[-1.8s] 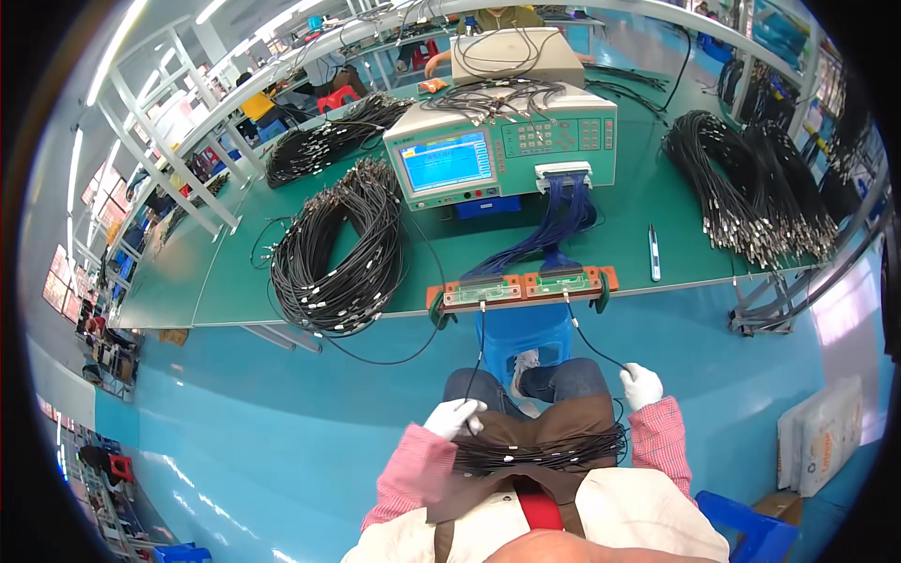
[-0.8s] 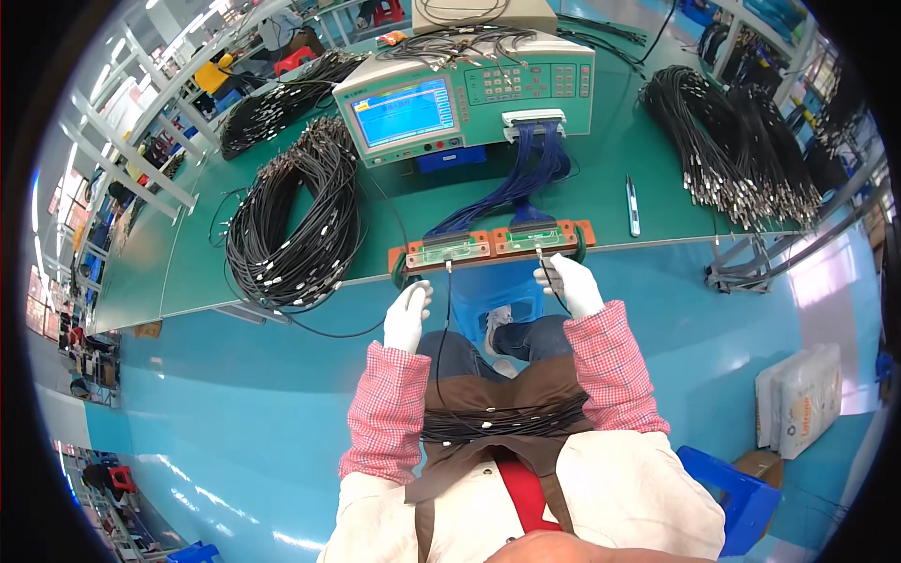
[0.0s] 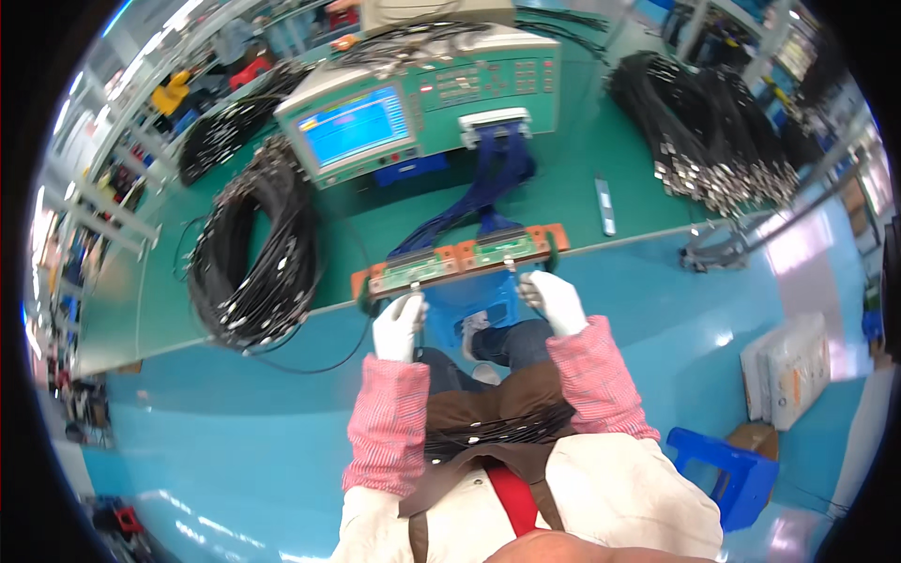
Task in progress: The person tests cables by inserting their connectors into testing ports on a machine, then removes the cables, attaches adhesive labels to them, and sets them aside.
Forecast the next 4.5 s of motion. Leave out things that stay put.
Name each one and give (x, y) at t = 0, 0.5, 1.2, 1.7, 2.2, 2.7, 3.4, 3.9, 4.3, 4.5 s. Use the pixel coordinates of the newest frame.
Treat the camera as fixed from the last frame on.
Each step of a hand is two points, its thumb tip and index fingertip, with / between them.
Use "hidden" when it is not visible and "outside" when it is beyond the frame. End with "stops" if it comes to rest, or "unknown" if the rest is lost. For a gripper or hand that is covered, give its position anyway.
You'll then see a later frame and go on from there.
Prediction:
left hand: (415, 298)/(420, 297) (410, 282)/(425, 289) (418, 284)/(431, 288) (404, 285)/(421, 288) (387, 334)/(397, 329) (388, 334)/(396, 329) (352, 358)/(347, 341) (313, 373)/(322, 360) (336, 369)/(338, 348) (401, 342)/(396, 330)
right hand: (538, 275)/(523, 279) (520, 259)/(505, 271) (526, 262)/(512, 271) (507, 266)/(500, 280) (511, 263)/(502, 275) (507, 263)/(500, 272) (601, 307)/(592, 308) (516, 342)/(503, 341) (558, 313)/(559, 299) (533, 300)/(540, 281)

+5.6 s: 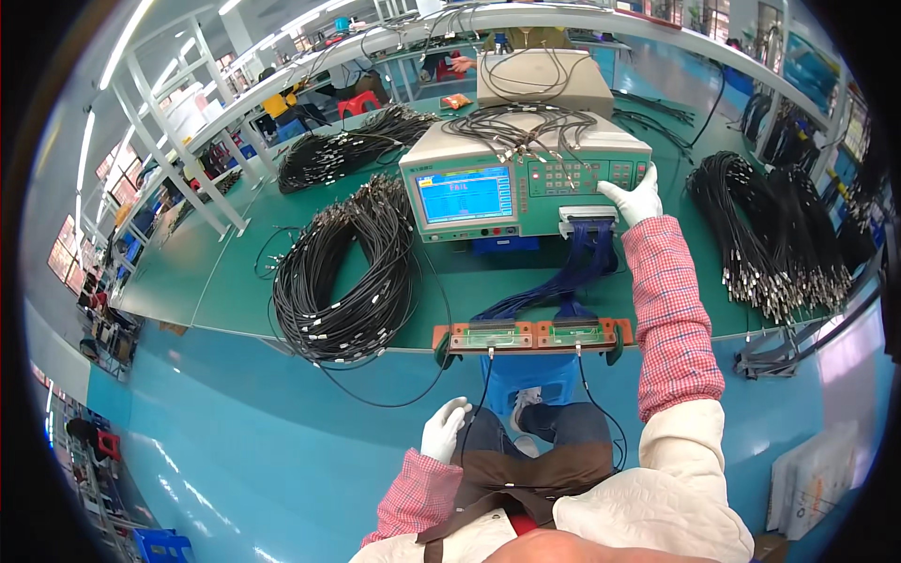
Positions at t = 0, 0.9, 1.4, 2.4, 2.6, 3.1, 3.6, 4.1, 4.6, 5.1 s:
black cable with metal connectors: (594, 403) (586, 386) (565, 411) (530, 435) (528, 436) (527, 437) (646, 394) (657, 368) (652, 376) (569, 415)
left hand: (459, 409)/(463, 401) (477, 365)/(477, 354) (483, 371)/(491, 367) (520, 391)/(519, 397) (517, 392)/(516, 397) (518, 394)/(515, 401) (515, 388)/(519, 384) (509, 395)/(514, 390) (539, 400)/(547, 397) (566, 397)/(574, 397)
right hand: (602, 189)/(654, 164) (599, 372)/(599, 362) (559, 406)/(551, 414) (534, 426)/(524, 429) (532, 427)/(523, 431) (531, 428)/(522, 435) (645, 402)/(647, 398) (657, 375)/(659, 369) (646, 384)/(642, 378) (615, 387)/(601, 385)

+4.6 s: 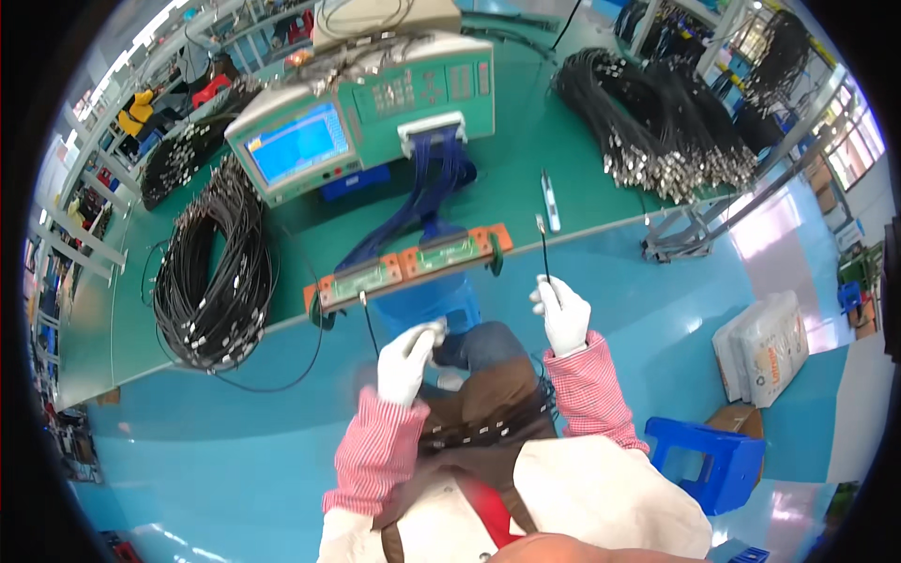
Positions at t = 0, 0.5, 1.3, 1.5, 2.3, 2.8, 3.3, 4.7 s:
black cable with metal connectors: (548, 276) (464, 340) (463, 340) (460, 342) (474, 298) (467, 292) (467, 292) (488, 327)
left hand: (429, 333)/(438, 326) (456, 321)/(467, 318) (458, 327)/(468, 322) (450, 326)/(461, 322) (433, 336)/(445, 338) (433, 339)/(445, 341) (431, 342)/(444, 343) (353, 371)/(371, 369)
right hand: (544, 286)/(539, 281) (507, 297)/(492, 298) (461, 298)/(455, 301) (469, 303)/(455, 304) (466, 278)/(458, 288) (457, 274)/(452, 283) (457, 270)/(450, 278) (541, 310)/(532, 307)

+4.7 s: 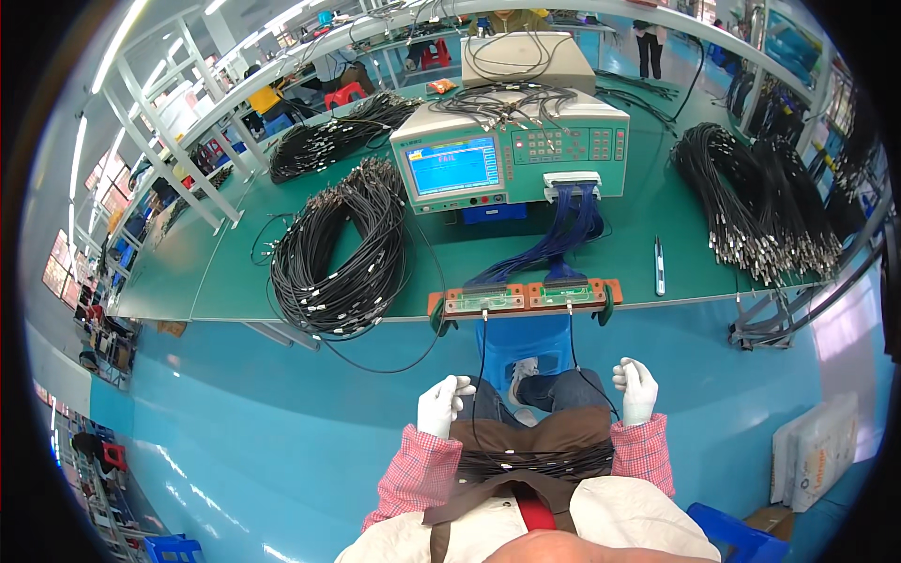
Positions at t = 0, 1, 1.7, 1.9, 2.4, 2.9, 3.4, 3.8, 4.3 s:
black cable with metal connectors: (580, 372) (572, 341) (548, 389) (527, 411) (522, 414) (705, 399) outside (484, 79) (502, 91)
left hand: (451, 378)/(466, 382) (491, 339)/(495, 340) (512, 384)/(520, 383) (506, 378)/(514, 382) (510, 386)/(516, 380) (516, 383)/(513, 348) (441, 403)/(448, 390) (444, 397)/(451, 387) (423, 371)/(419, 360)
right hand: (631, 365)/(622, 362) (571, 343)/(565, 349) (550, 399)/(546, 405) (532, 422)/(529, 426) (540, 422)/(539, 414) (699, 355)/(701, 347) (637, 30)/(640, 8) (520, 70)/(517, 54) (548, 111)/(550, 79)

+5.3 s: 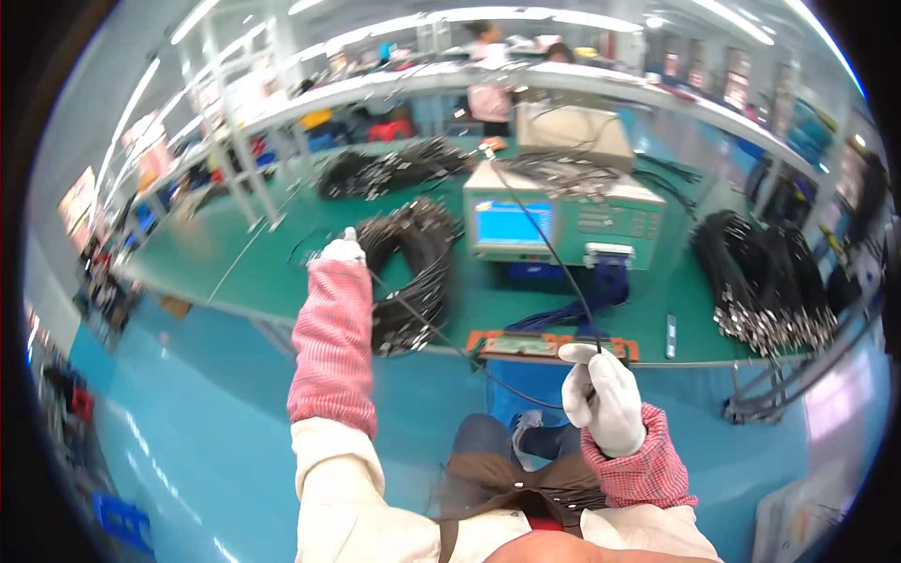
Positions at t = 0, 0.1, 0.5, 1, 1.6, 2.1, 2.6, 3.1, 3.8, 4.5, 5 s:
black cable with metal connectors: (486, 373) (527, 371) (582, 400) (552, 503) (651, 443) (538, 484) (518, 487) (489, 420) (485, 435) (488, 428) (476, 441)
left hand: (352, 251)/(351, 254) (364, 197)/(375, 195) (374, 264)/(393, 258) (379, 367)/(386, 367) (511, 368)/(514, 368) (517, 360)/(521, 362) (516, 361)/(520, 367) (475, 395)/(478, 394) (383, 302)/(382, 294) (379, 293)/(379, 289) (382, 293)/(382, 287)
right hand: (603, 357)/(567, 354) (663, 353)/(630, 340) (768, 415)/(766, 395) (709, 410)/(699, 401) (653, 333)/(635, 333) (611, 379)/(598, 381) (593, 374)/(586, 379) (589, 363)/(581, 368) (628, 409)/(624, 405) (611, 396)/(608, 395) (604, 414)/(600, 412)

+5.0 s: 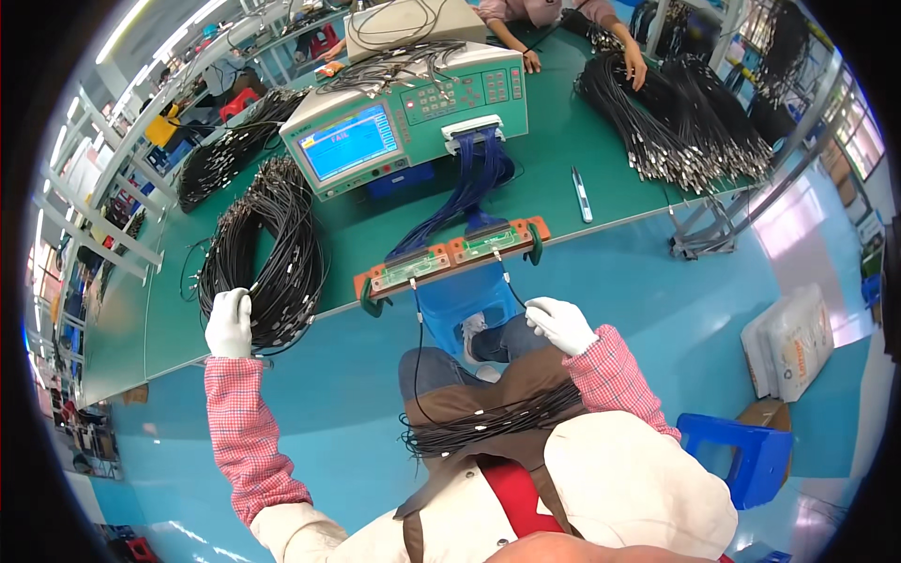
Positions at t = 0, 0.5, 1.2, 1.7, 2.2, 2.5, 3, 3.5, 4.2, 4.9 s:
black cable with metal connectors: (417, 387) (425, 361) (446, 365) (506, 351) outside (384, 5) (370, 73) hidden hidden hidden
black cable with metal connectors: hidden hidden hidden hidden hidden hidden (290, 345) (291, 347) (294, 340) (311, 320)
left hand: (245, 298)/(242, 292) (424, 380)/(427, 376) (442, 373)/(460, 377) (438, 398)/(450, 388) (343, 391)/(357, 381) (317, 394)/(328, 384) (267, 335)/(281, 361) (258, 332)/(280, 337) (258, 326)/(281, 329) (302, 327)/(320, 347)
right hand: (533, 311)/(529, 308) (553, 331)/(541, 333) (487, 350)/(479, 353) (500, 368)/(499, 356) outside outside (493, 149)/(506, 150) (441, 165)/(432, 183) (461, 117)/(466, 106) (459, 35)/(447, 11)

